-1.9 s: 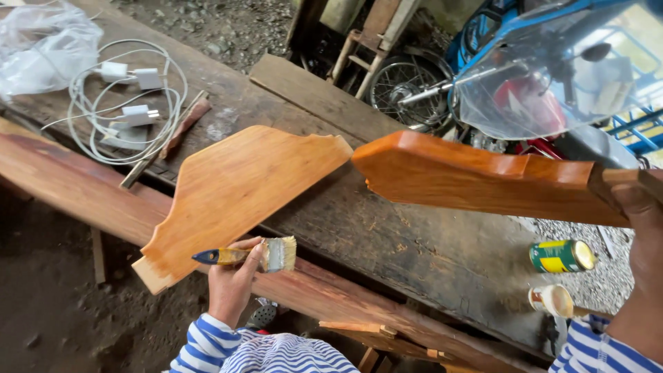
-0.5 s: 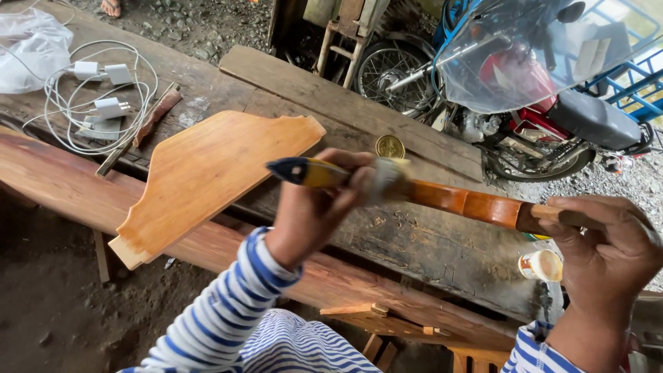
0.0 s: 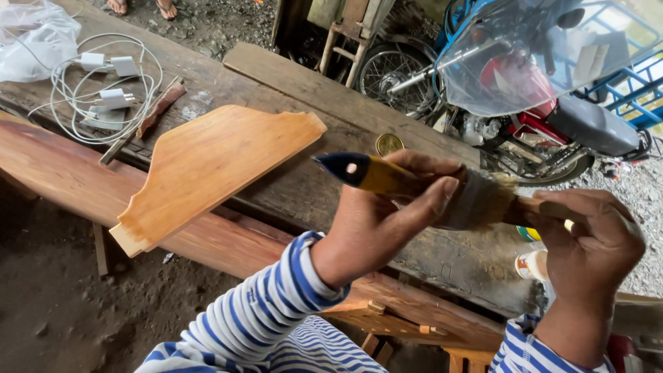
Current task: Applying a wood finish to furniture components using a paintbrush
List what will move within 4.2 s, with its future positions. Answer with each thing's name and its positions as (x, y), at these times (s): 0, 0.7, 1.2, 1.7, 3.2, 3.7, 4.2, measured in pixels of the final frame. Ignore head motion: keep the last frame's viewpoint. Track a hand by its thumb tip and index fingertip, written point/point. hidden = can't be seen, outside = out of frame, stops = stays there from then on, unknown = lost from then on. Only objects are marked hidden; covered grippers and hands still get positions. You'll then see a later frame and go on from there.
paintbrush with yellow and blue handle: (420, 186) (402, 173) (347, 148) (456, 136) (396, 143) (392, 146) (409, 145)
glossy varnished curved wooden panel: (502, 207) (510, 218) (498, 223) (510, 230) hidden hidden (465, 257)
left hand: (451, 189)/(457, 170) (418, 171)/(421, 159) (363, 139)/(365, 139) (467, 127)/(466, 130) (406, 149)/(399, 148) (400, 151)/(393, 147) (419, 143)/(419, 144)
right hand: (533, 205)/(544, 197) (602, 252)/(611, 234) (630, 286)/(634, 288) (639, 294)/(633, 300) unknown

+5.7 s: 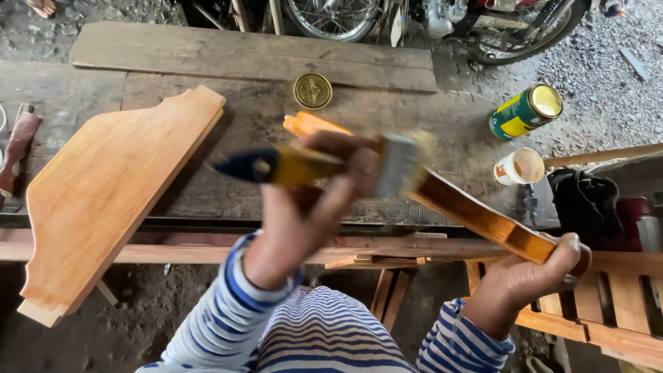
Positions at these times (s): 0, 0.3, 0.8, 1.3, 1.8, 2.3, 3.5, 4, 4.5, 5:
paintbrush with yellow and blue handle: (337, 166) (402, 233) (426, 304) (279, 218) (252, 192) (247, 172) (251, 191) (266, 211) (354, 228) (421, 242)
glossy varnished curved wooden panel: (440, 195) (408, 190) (391, 195) (415, 197) (414, 197) (410, 202) (392, 207) (375, 192) (366, 197) (367, 195)
left hand: (363, 166)/(362, 144) (430, 239)/(435, 215) (468, 308)/(464, 280) (304, 210)/(299, 197) (258, 182)/(263, 182) (244, 164)/(245, 171) (251, 182)/(245, 192) (272, 203)/(268, 209) (366, 225)/(363, 218) (438, 244)/(425, 237)
right hand: (571, 240)/(558, 267) (572, 234)/(563, 248) (556, 230)/(536, 252) (566, 231)/(558, 243) (537, 278)/(522, 290) (488, 291)/(477, 289) (482, 262)/(471, 271) (453, 211)/(445, 226) (467, 247)/(457, 259) (478, 268)/(459, 269)

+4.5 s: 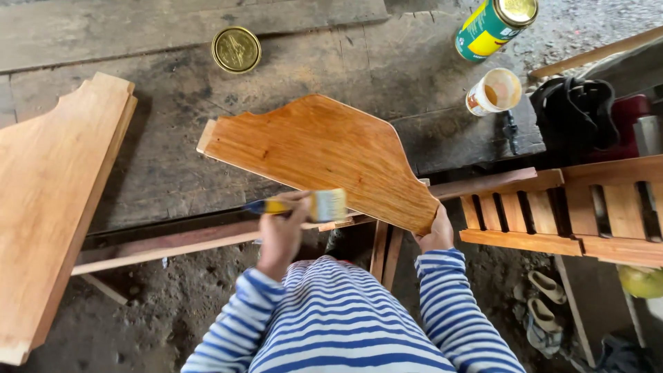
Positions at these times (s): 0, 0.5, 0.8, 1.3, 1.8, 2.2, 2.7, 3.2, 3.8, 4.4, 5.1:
paintbrush with yellow and blue handle: (298, 206) (374, 206) (375, 199) (366, 191) (420, 202) (398, 176) (346, 131) (365, 129) (408, 204) (410, 219) (344, 186)
glossy varnished curved wooden panel: (323, 161) (330, 159) (336, 159) (340, 160) (340, 164) (337, 162) (341, 168) (338, 166) (326, 167) (329, 168) (334, 168)
left hand: (310, 200)/(307, 192) (393, 206)/(378, 200) (394, 196)/(393, 187) (375, 191)/(377, 185) (431, 200)/(430, 195) (414, 174)/(412, 170) (359, 131)/(357, 125) (378, 128)/(364, 130) (423, 205)/(415, 199) (413, 220)/(412, 204) (349, 198)/(352, 182)
right hand: (436, 194)/(429, 207) (449, 215)/(431, 219) (444, 221)/(433, 222) (443, 227)/(431, 222) (444, 227)/(432, 221) (434, 226)/(426, 222) (440, 234)/(430, 230) (443, 234)/(433, 230) (433, 223)/(424, 220) (431, 224)/(422, 222) (427, 229)/(418, 225)

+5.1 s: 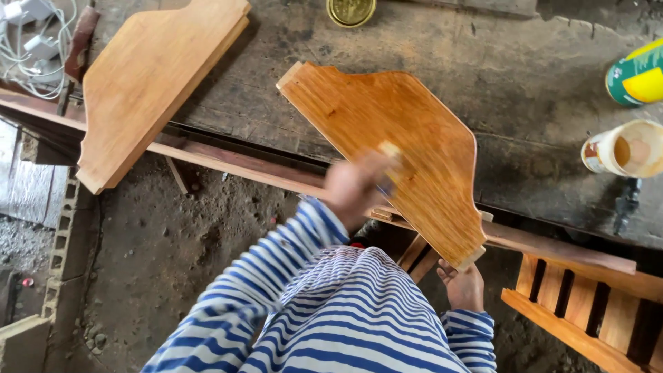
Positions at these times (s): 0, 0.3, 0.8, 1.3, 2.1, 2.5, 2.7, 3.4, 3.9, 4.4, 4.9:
paintbrush with yellow and blue handle: (387, 169) (436, 196) (399, 119) (423, 98) (439, 157) (282, 80) (318, 117) (289, 48) (403, 186) (301, 60) (460, 162)
glossy varnished curved wooden panel: (392, 150) (391, 150) (391, 152) (391, 156) (389, 148) (393, 151) (386, 148) (384, 139) stops
left hand: (388, 183)/(398, 167) (447, 204)/(450, 199) (412, 124)/(412, 115) (425, 99)/(415, 101) (445, 160)/(450, 153) (289, 76)/(287, 81) (324, 132)/(328, 119) (293, 52)/(295, 64) (403, 193)/(409, 190) (308, 64)/(310, 58) (461, 166)/(473, 153)
right hand: (461, 258)/(453, 250) (469, 261)/(471, 251) (477, 261)/(476, 247) (474, 256)/(477, 248) (477, 263)/(477, 255) (470, 261)/(475, 258) (453, 257)/(460, 253) (410, 266)/(413, 262) (392, 282)/(396, 275) (423, 278)/(427, 271) (488, 278)/(493, 272)

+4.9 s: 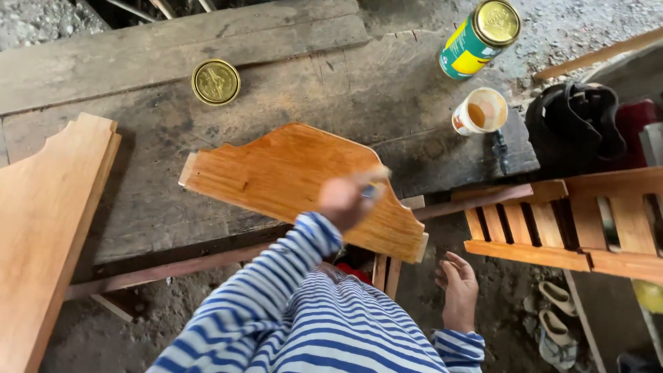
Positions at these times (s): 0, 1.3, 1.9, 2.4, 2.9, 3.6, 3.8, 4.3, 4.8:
paintbrush with yellow and blue handle: (375, 184) (330, 189) (308, 202) (375, 202) (398, 218) (393, 217) (391, 217) (393, 216) (362, 211)
glossy varnished curved wooden panel: (306, 186) (320, 195) (324, 182) (317, 178) (317, 178) (317, 178) (313, 178) stops
left hand: (377, 187)/(381, 173) (348, 190)/(344, 176) (318, 210)/(321, 202) (389, 218)/(372, 185) (207, 164)/(204, 161) (193, 185)/(195, 180) (183, 187)/(190, 180) (200, 196)/(199, 167) (212, 240)/(198, 202)
right hand: (444, 262)/(446, 254) (433, 234)/(424, 230) (440, 211)/(444, 206) (373, 219)/(377, 195) (389, 215)/(393, 209) (383, 216)/(385, 211) (381, 216)/(383, 211) (384, 214)/(387, 210) (352, 209)/(355, 205)

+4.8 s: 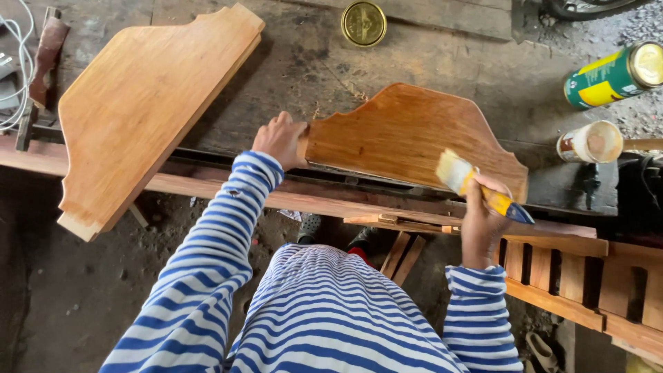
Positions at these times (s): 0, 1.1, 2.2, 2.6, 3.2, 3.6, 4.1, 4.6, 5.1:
paintbrush with yellow and blue handle: (482, 186) (424, 157) (336, 154) (427, 148) (393, 174) (524, 172) (513, 172) (483, 153) (496, 134)
left hand: (305, 169)/(304, 129) (312, 193)/(304, 153) (308, 194)/(287, 149) (303, 190)/(295, 157) (299, 187)/(294, 160) (301, 190)/(295, 166) (309, 192)/(296, 168) (314, 198)/(297, 174) (317, 201)/(299, 174)
right hand: (471, 181)/(477, 179) (411, 154)/(415, 147) (327, 150)/(327, 142) (415, 145)/(418, 137) (387, 171)/(389, 163) (510, 165)/(520, 164) (500, 168)/(505, 162) (472, 152)/(475, 153) (484, 131)/(490, 130)

